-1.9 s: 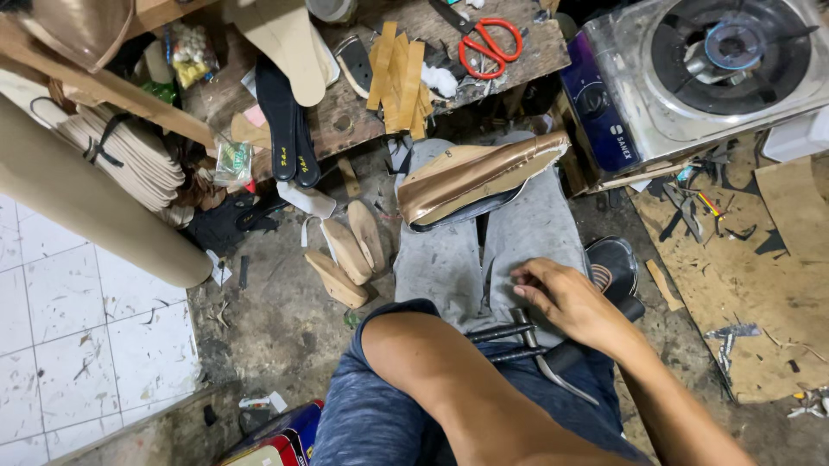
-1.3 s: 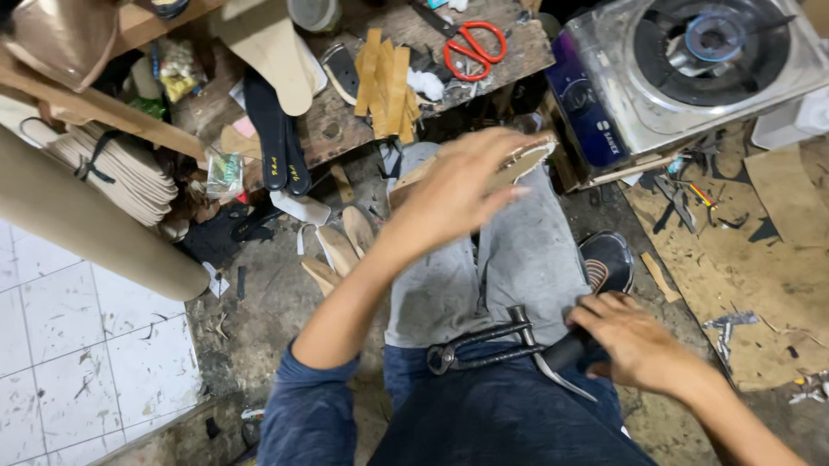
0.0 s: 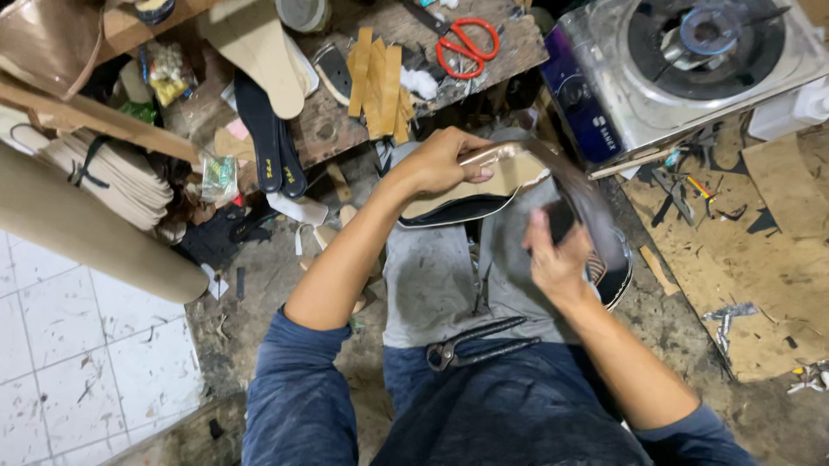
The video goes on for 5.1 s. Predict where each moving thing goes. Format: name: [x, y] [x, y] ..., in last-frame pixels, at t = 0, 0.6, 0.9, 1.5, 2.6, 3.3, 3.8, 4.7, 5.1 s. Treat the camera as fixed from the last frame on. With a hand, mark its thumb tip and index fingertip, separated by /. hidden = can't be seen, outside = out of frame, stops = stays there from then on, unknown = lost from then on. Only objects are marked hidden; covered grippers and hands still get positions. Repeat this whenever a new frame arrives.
bronze shoe on a wooden last: [477, 185] [474, 179] [474, 172] [484, 169] [466, 161] [465, 169] [473, 168] [467, 162] [476, 161]
cobbler's hammer with black handle: [567, 210] [539, 195] [502, 206] [478, 226] [571, 358] stops
dark metal pincers: [477, 346] [477, 346] [477, 346] [477, 346] [471, 350] [472, 276] [471, 290] [503, 281] [501, 228]
left hand: [487, 177]/[496, 148] [430, 198]/[421, 160] [429, 193]/[421, 161] [431, 193]/[424, 159] [492, 171]/[530, 94] [440, 196]/[441, 163] [456, 200]/[449, 161] [438, 183]/[445, 144] [455, 188]/[459, 155]
right hand: [529, 208]/[531, 212] [512, 208]/[519, 205] [494, 223]/[498, 207] [467, 222]/[473, 202] [495, 319]/[494, 303] [473, 277]/[472, 276] [459, 302]/[464, 277] [505, 308]/[502, 298] [498, 245]/[493, 234]

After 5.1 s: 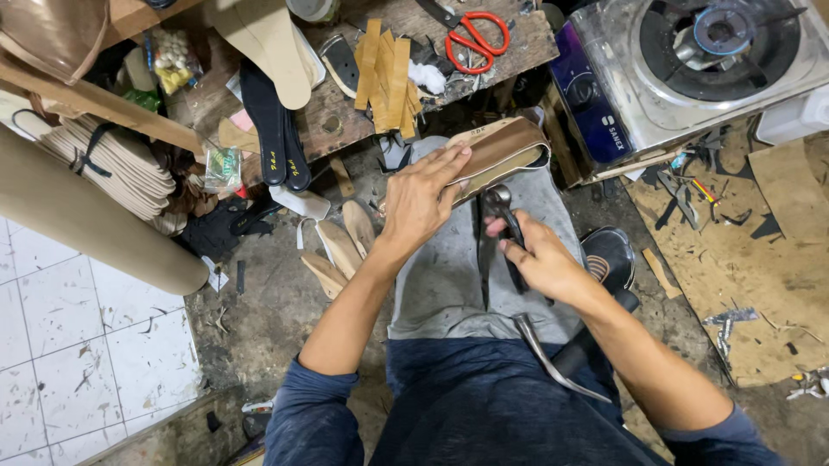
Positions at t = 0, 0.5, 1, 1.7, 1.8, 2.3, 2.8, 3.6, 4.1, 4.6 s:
dark metal pincers: [508, 225] [490, 202] [487, 201] [517, 163] [516, 165] [529, 164] [512, 225] [471, 223] [453, 218] [456, 220]
left hand: [461, 185]/[467, 151] [455, 188]/[467, 152] [459, 186]/[471, 147] [479, 167]/[480, 122] [477, 166]/[480, 121] [497, 152]/[498, 112] [505, 150]/[506, 112] [437, 218]/[441, 167] [432, 222]/[444, 169] [431, 197]/[439, 165]
right hand: [502, 243]/[498, 232] [487, 220]/[497, 213] [484, 212]/[500, 210] [536, 202]/[540, 175] [527, 194]/[534, 174] [541, 200]/[539, 180] [499, 233]/[505, 232] [460, 235]/[469, 231] [469, 243]/[471, 229] [482, 243]/[480, 229]

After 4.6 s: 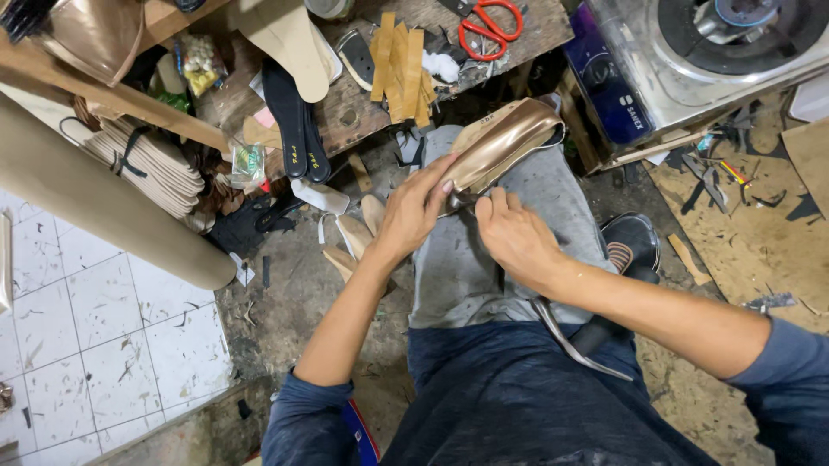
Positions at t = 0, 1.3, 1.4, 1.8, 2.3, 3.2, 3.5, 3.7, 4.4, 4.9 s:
bronze shoe on a wooden last: [499, 150] [498, 147] [497, 148] [498, 145] [500, 141] [518, 159] [519, 158] stops
cobbler's hammer with black handle: [588, 338] [588, 338] [588, 338] [588, 338] [588, 338] [662, 266] [581, 207] [572, 212] [556, 227] [522, 226]
dark metal pincers: [471, 205] [479, 205] [478, 207] [483, 204] [499, 320] stops
left hand: [447, 184]/[454, 152] [456, 181]/[458, 142] [458, 178]/[460, 140] [465, 175]/[463, 138] [479, 166]/[465, 134] [486, 206]/[479, 165] [484, 207]/[479, 171] stops
right hand: [499, 229]/[496, 215] [485, 221]/[497, 213] [484, 221]/[497, 214] [488, 217]/[500, 210] [484, 312]/[486, 292] [639, 293]/[632, 264] [533, 208]/[536, 204] [542, 224]/[546, 208] [524, 233]/[534, 214] [520, 235]/[528, 220]

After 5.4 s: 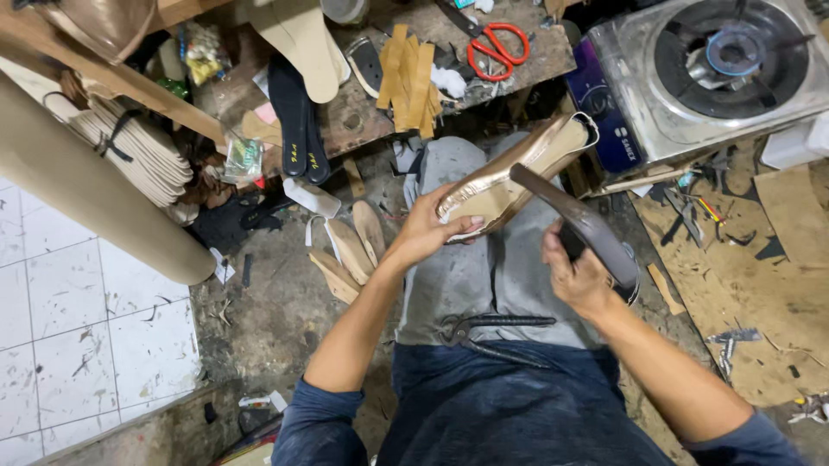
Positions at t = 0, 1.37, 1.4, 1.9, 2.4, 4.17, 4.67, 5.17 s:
bronze shoe on a wooden last: [513, 176] [508, 182] [508, 182] [507, 182] [516, 177] [459, 181] [461, 177] [467, 177]
cobbler's hammer with black handle: [579, 233] [614, 184] [621, 189] [579, 201] [520, 235] [578, 330] stops
left hand: [475, 221]/[471, 188] [474, 221]/[476, 194] [474, 222]/[476, 195] [474, 222]/[474, 194] [473, 224]/[473, 192] [415, 168]/[482, 165] [421, 166]/[484, 162] [427, 165]/[490, 160]
right hand: [536, 233]/[542, 221] [587, 190]/[594, 173] [591, 188]/[598, 174] [552, 213]/[557, 199] [513, 243]/[526, 230] [673, 287]/[661, 233] unknown

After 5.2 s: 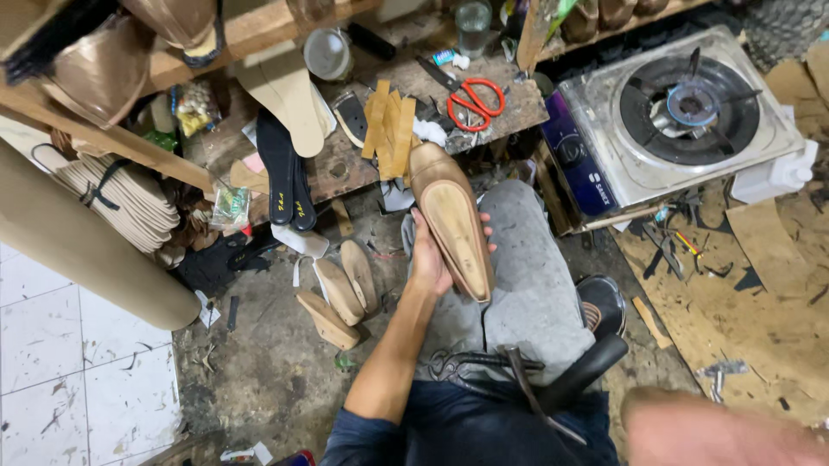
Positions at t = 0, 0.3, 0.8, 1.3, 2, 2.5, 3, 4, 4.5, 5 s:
bronze shoe on a wooden last: [451, 220] [476, 253] [475, 255] [480, 245] [493, 279] [677, 176] [747, 76] [750, 78] [529, 254] [451, 235]
cobbler's hammer with black handle: [567, 386] [567, 386] [567, 386] [567, 386] [567, 386] [567, 386] [567, 386] [567, 386] [567, 386] [576, 417]
left hand: [411, 210]/[473, 203] [437, 226]/[491, 221] [448, 268]/[434, 231] [502, 263]/[436, 157] [431, 157]/[463, 177] [449, 242]/[456, 227] [448, 263]/[456, 256] [444, 265]/[452, 258] [510, 235]/[490, 196] [463, 224]/[415, 162]
right hand: outside/[813, 391] [507, 331]/[555, 260] [508, 286]/[501, 238] [518, 305]/[499, 239] [556, 286]/[457, 296] [737, 189]/[643, 184] [707, 103]/[820, 71] [700, 112]/[808, 94] [596, 260]/[518, 268] [550, 385]/[550, 378]

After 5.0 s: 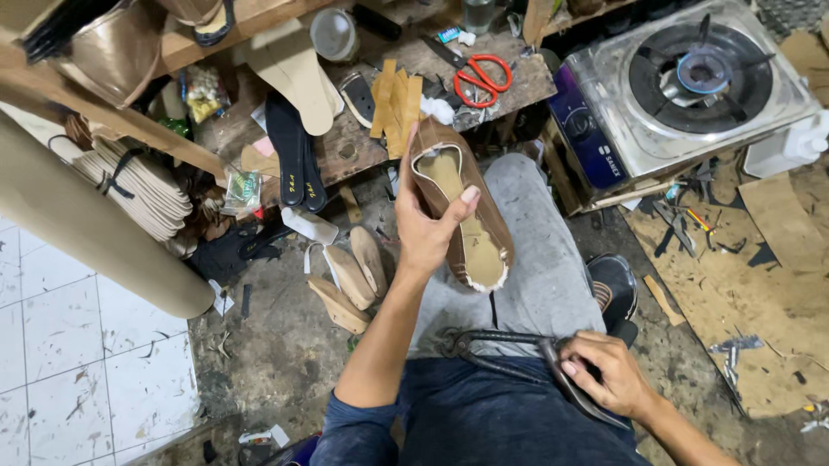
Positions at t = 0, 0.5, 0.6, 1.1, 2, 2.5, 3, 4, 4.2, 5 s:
bronze shoe on a wooden last: [461, 207] [486, 210] [488, 209] [501, 231] [492, 236] [488, 240] [486, 212] [461, 235] [458, 237] [464, 241]
cobbler's hammer with black handle: [589, 386] [598, 368] stops
dark metal pincers: [492, 351] [492, 351] [484, 345] [571, 253] [558, 187] [559, 186] [530, 177] [483, 210] [481, 218] [475, 251]
left hand: [473, 195]/[424, 136] [510, 199]/[468, 123] [518, 211]/[492, 130] [520, 182]/[536, 157] [522, 184]/[534, 158] [524, 184]/[531, 167] [484, 180]/[492, 140] [444, 209]/[451, 186] [442, 216]/[446, 195] [441, 237]/[448, 216]
right hand: [562, 358]/[562, 352] [509, 302]/[517, 288] [487, 341]/[489, 320] [544, 263]/[541, 259] [560, 229]/[567, 213] [559, 225]/[567, 213] [543, 224]/[541, 203] [501, 244]/[502, 230] [477, 253]/[490, 239] [462, 280]/[474, 272]

